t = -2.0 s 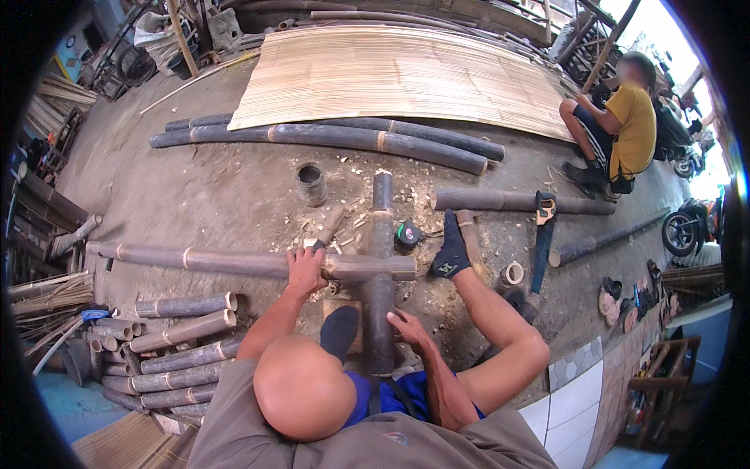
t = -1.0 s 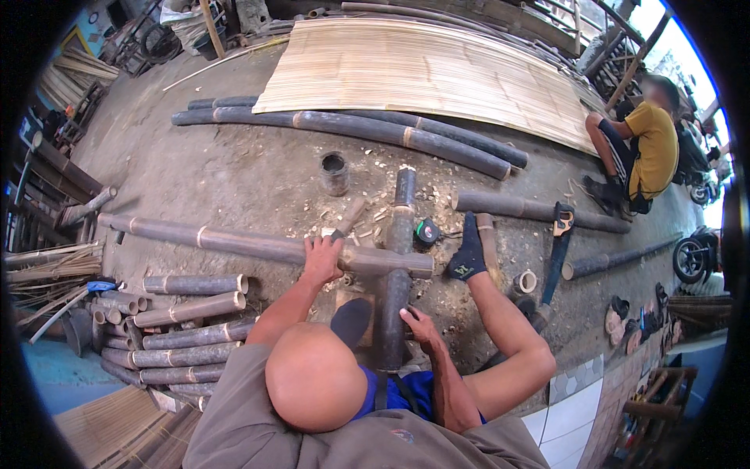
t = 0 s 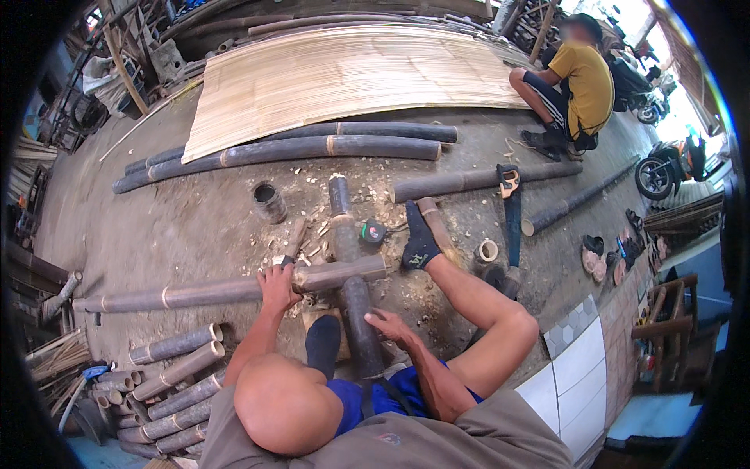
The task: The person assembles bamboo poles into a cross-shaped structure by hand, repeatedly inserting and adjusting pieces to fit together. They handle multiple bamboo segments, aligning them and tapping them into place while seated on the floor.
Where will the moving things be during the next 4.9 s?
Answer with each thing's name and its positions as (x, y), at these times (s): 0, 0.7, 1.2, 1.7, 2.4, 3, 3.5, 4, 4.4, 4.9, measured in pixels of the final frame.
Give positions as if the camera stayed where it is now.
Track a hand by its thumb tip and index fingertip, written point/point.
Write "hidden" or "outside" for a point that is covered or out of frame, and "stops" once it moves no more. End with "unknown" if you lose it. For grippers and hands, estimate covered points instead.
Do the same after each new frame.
long brown bamboo pole with holes: (225, 291) (227, 291) (227, 289) (228, 292) (219, 274) (227, 303) (233, 312) (237, 319) (235, 321) (231, 315)
shorter dark bamboo pole: (353, 276) (351, 275) (351, 275) (352, 276) (353, 285) (368, 245) (362, 274) (350, 298) (347, 310) (351, 294)
left hand: (298, 298)/(290, 266) (297, 298)/(289, 267) (295, 297)/(290, 266) (295, 298)/(289, 266) (292, 271)/(274, 240) (309, 298)/(294, 280) (347, 324)/(349, 280) (347, 332)/(354, 281) (347, 338)/(347, 288) (343, 329)/(337, 279)
right hand: (365, 315)/(368, 308) (363, 315)/(366, 309) (363, 316)/(366, 309) (364, 316)/(368, 311) (383, 271)/(368, 294) (377, 307)/(401, 273) (376, 314)/(369, 255) (407, 288)/(403, 283) (399, 286)/(404, 280) (362, 281)/(361, 275)

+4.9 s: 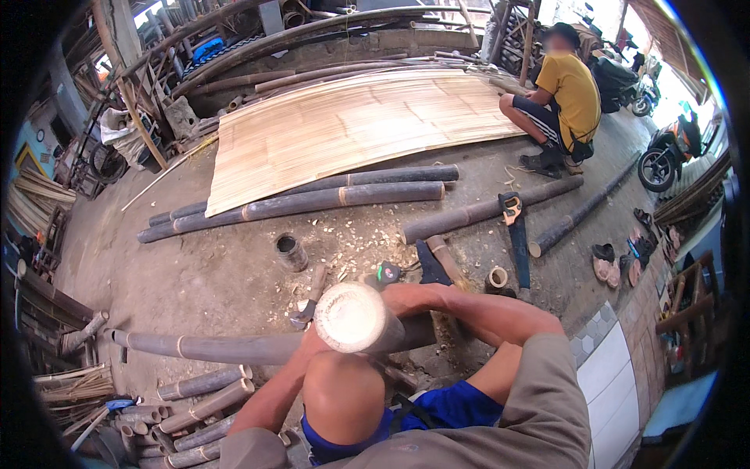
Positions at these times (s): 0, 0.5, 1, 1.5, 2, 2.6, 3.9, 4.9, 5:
long brown bamboo pole with holes: (264, 349) (263, 347) (270, 349) (278, 348) (279, 341) (289, 339) (285, 331) (290, 328) (289, 326)
shorter dark bamboo pole: (373, 328) (383, 325) (377, 325) (380, 314) (373, 302) (383, 301) (364, 273) (386, 256) (376, 246)
left hand: (365, 358)/(359, 315) (372, 357)/(367, 309) (374, 351)/(373, 306) (385, 360)/(393, 316) (380, 351)/(388, 312) (386, 355)/(403, 311) (383, 346)/(391, 311) (388, 334)/(381, 311) (383, 332)/(378, 308)
right hand: (381, 316)/(380, 311) (407, 309)/(407, 307) (407, 359)/(411, 322) (413, 355)/(413, 317) (406, 347)/(411, 313) (411, 344)/(418, 314) (411, 341)/(422, 304) (409, 334)/(416, 303) (407, 333)/(416, 302)

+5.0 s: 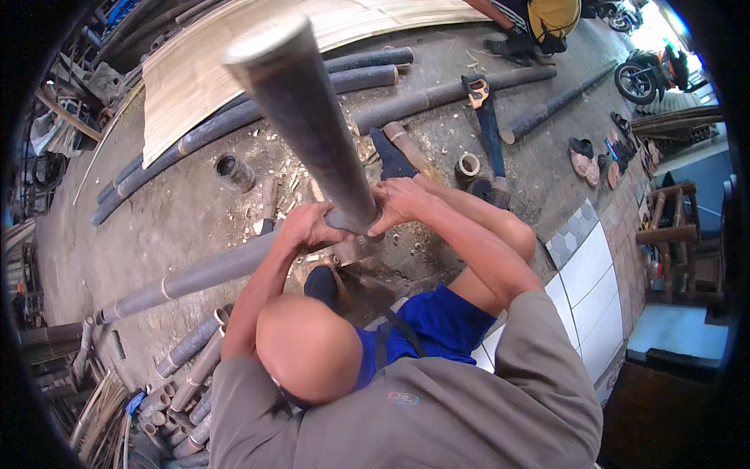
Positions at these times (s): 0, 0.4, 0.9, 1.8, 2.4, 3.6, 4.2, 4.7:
long brown bamboo pole with holes: (244, 258) (247, 267) (246, 263) (228, 269) (224, 272) (244, 265) (221, 278) (221, 278)
shorter dark bamboo pole: (322, 143) (343, 174) (325, 138) (250, 160) (254, 180) (564, 222) (518, 285) hidden
left hand: (346, 240)/(336, 213) (344, 256)/(336, 217) (338, 256)/(332, 216) (310, 264)/(304, 228) (321, 262)/(314, 225) (303, 265)/(288, 230) (305, 266)/(287, 244) (306, 267)/(285, 246)
right hand: (374, 236)/(378, 199) (376, 247)/(376, 211) (371, 244)/(378, 211) (336, 255)/(342, 215) (341, 254)/(342, 214) (542, 283)/(547, 274) (501, 307)/(515, 310) (599, 219)/(601, 209)

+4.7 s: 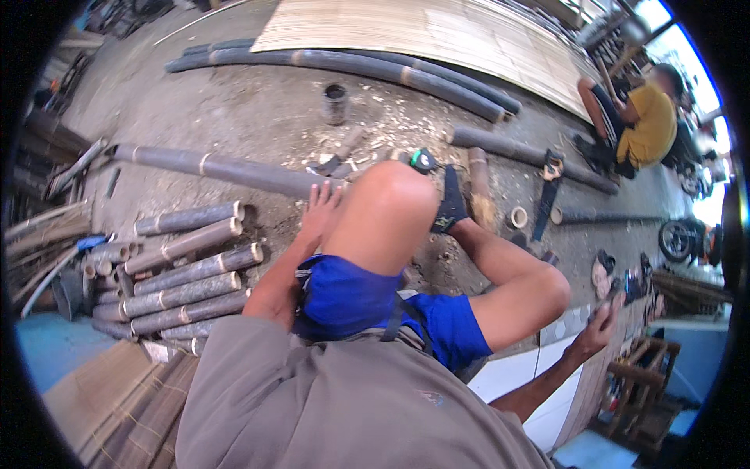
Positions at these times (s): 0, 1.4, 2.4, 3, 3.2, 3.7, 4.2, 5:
long brown bamboo pole with holes: (267, 177) (273, 182) (259, 181) (268, 180) (264, 177) (280, 180) (286, 182) (264, 176)
left hand: (346, 217)/(340, 189) (350, 235)/(345, 200) (317, 203)/(291, 184) (291, 182)/(254, 193) (293, 179)/(256, 190) stops
right hand: (603, 310)/(607, 305) (367, 228)/(370, 195) (363, 225)/(373, 199) (362, 227)/(373, 201) (362, 226)/(372, 199) (360, 222)/(369, 197) (399, 215)/(413, 198) (405, 234)/(411, 207)

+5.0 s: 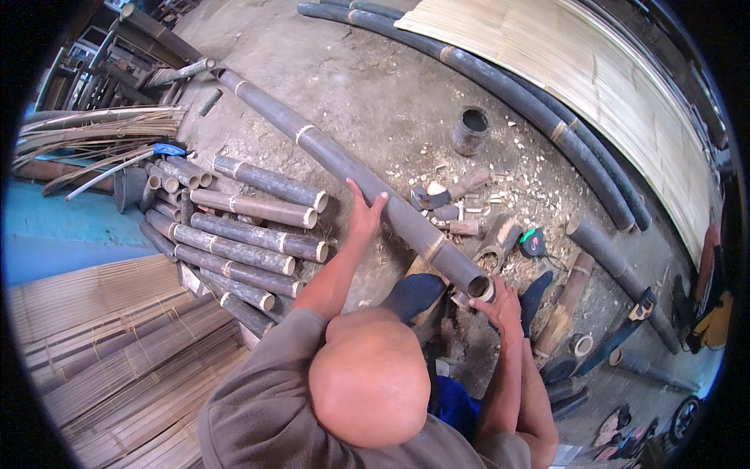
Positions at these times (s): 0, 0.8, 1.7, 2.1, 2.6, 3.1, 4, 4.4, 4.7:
long brown bamboo pole with holes: (356, 177) (357, 175) (377, 196) (377, 194) (361, 191) (346, 186) (324, 198) (351, 199) (371, 199)
left hand: (385, 194)/(346, 180) (387, 194)/(347, 180) (380, 191)/(342, 178) (378, 190)/(340, 176) (379, 185)/(336, 191) (367, 193)/(351, 193) (301, 184)/(325, 184) (318, 180)/(351, 177) (331, 194)/(386, 184)
right hand: (471, 304)/(493, 278) (473, 303)/(493, 274) (467, 303)/(491, 273) (466, 303)/(490, 273) (463, 311)/(489, 283) (463, 323)/(488, 287) (419, 314)/(448, 278) (475, 326)/(503, 284) (521, 336)/(551, 303)

